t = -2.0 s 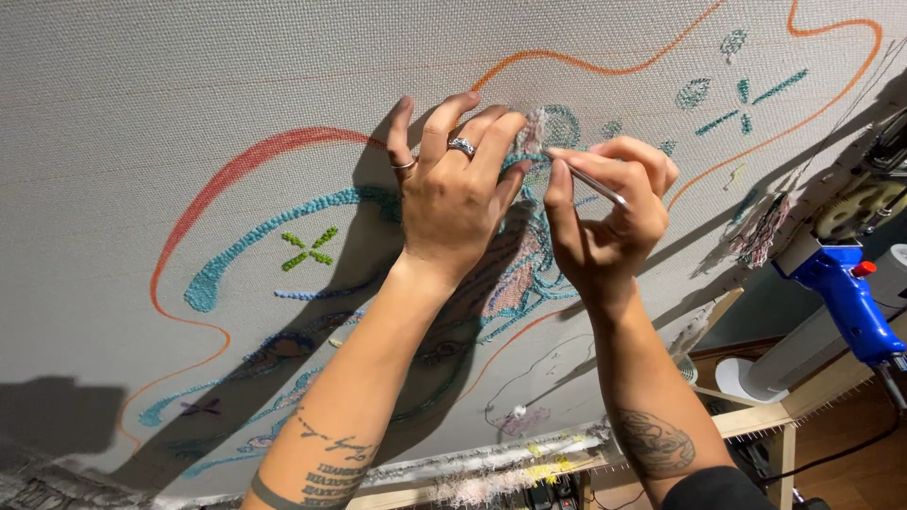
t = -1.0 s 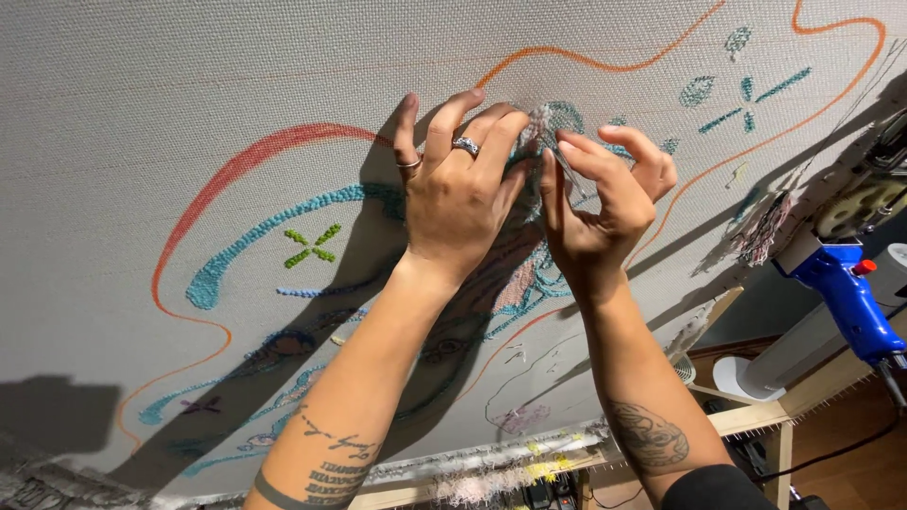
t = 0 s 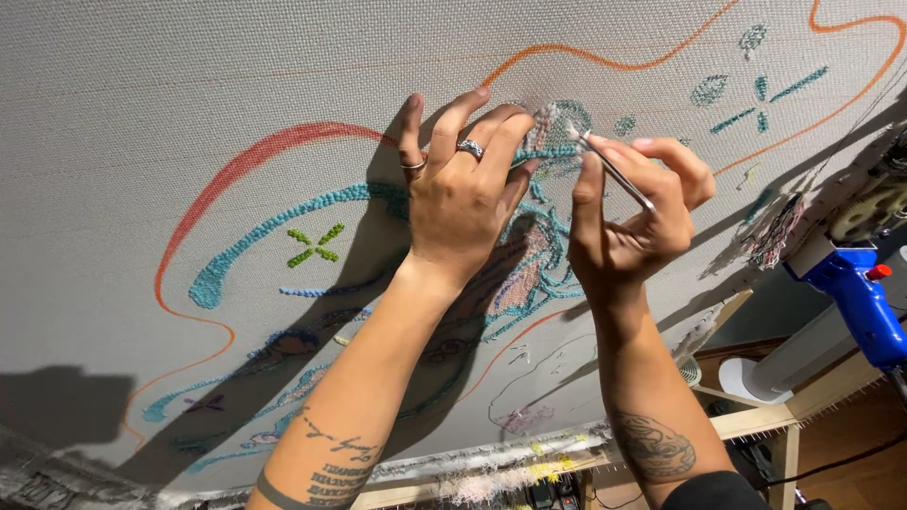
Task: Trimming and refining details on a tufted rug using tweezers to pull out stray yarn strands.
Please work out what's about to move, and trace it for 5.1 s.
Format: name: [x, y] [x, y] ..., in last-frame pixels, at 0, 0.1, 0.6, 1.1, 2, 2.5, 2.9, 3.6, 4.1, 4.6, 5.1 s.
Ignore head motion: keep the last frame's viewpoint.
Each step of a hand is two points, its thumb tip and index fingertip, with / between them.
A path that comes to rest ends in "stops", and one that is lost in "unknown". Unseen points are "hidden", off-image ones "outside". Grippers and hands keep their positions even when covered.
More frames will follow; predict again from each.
metal tweezers: [618, 174] [594, 172] [622, 181] [609, 179] [579, 167] [585, 169] [607, 187] [596, 203] [585, 170] [645, 179] [632, 177]
left hand: [538, 154]/[528, 118] [527, 155]/[528, 117] [536, 157]/[526, 117] [528, 157]/[527, 118] [521, 153]/[525, 117] [523, 155]/[527, 118] [525, 162]/[527, 119] [535, 156]/[526, 117] [520, 158]/[526, 119] [544, 141]/[541, 142] [548, 144]/[538, 134]
right hand: [590, 159]/[597, 154] [564, 158]/[576, 152] [592, 163]/[600, 157] [580, 160]/[586, 155] [550, 158]/[564, 151] [556, 163]/[568, 154] [568, 180]/[577, 172] [565, 193]/[575, 187] [553, 163]/[565, 155] [603, 183]/[612, 169] [594, 174]/[607, 166]

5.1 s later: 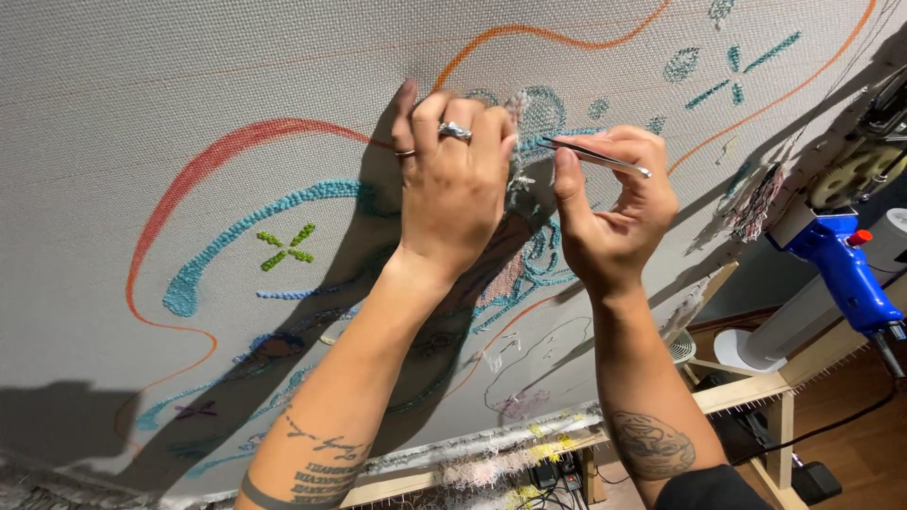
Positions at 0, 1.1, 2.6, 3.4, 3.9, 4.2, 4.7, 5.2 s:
metal tweezers: [599, 157] [596, 169] [544, 160] [552, 171] [538, 158] [596, 178] [569, 169] [557, 159]
left hand: [514, 129]/[503, 119] [478, 164]/[490, 133] [476, 162]/[484, 113] [477, 160]/[483, 113] [468, 169]/[482, 111] [472, 163]/[482, 111] [476, 168]/[484, 114] [488, 166]/[486, 112]
right hand: [562, 156]/[574, 147] [560, 160]/[574, 150] [517, 150]/[520, 141] [527, 157]/[530, 151] [513, 151]/[522, 147] [571, 165]/[574, 160] [538, 154]/[539, 147] [523, 152]/[529, 148]

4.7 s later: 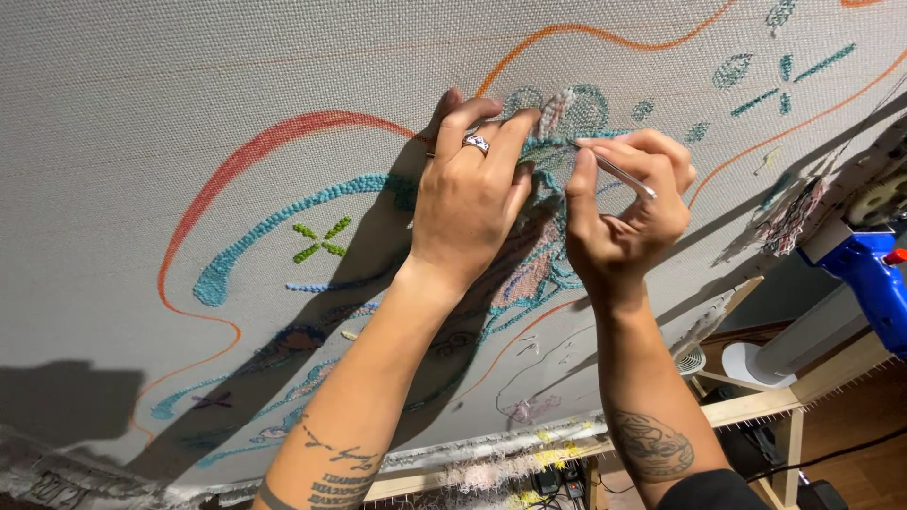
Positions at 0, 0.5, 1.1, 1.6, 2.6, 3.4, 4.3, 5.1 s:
metal tweezers: [618, 173] [605, 163] [656, 173] [631, 180] [594, 156] [592, 150] [596, 172] [559, 173]
left hand: [516, 168]/[531, 114] [529, 167]/[534, 113] [560, 131]/[561, 126] [579, 179]/[554, 160] [537, 218]/[538, 154] [539, 224]/[536, 154] [539, 224]/[537, 151] [529, 234]/[534, 160]
right hand: [585, 157]/[588, 150] [569, 155]/[577, 150] [619, 168]/[640, 160] [586, 175]/[605, 176] [565, 134]/[572, 136] [564, 132]/[573, 137] [560, 152]/[571, 154] [542, 143]/[551, 146]

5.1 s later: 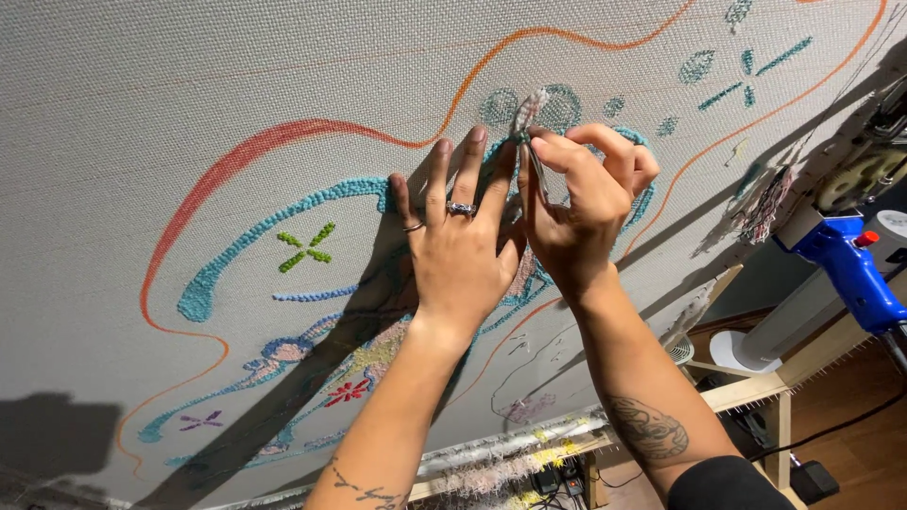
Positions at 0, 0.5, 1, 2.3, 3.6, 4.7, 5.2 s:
metal tweezers: [537, 170] [578, 172] [582, 161] [575, 180] [586, 184] [586, 159] [619, 170]
left hand: [512, 233]/[514, 159] [526, 219]/[515, 151] [524, 218]/[515, 151] [520, 221]/[517, 150] [538, 205]/[535, 170] [519, 221]/[517, 209] [553, 228]/[518, 216]
right hand: [519, 141]/[528, 143] [551, 144]/[560, 150] [550, 137]/[563, 141] [540, 150]/[550, 156] [545, 187]/[559, 177] [548, 141]/[565, 141] [577, 146]/[594, 148]

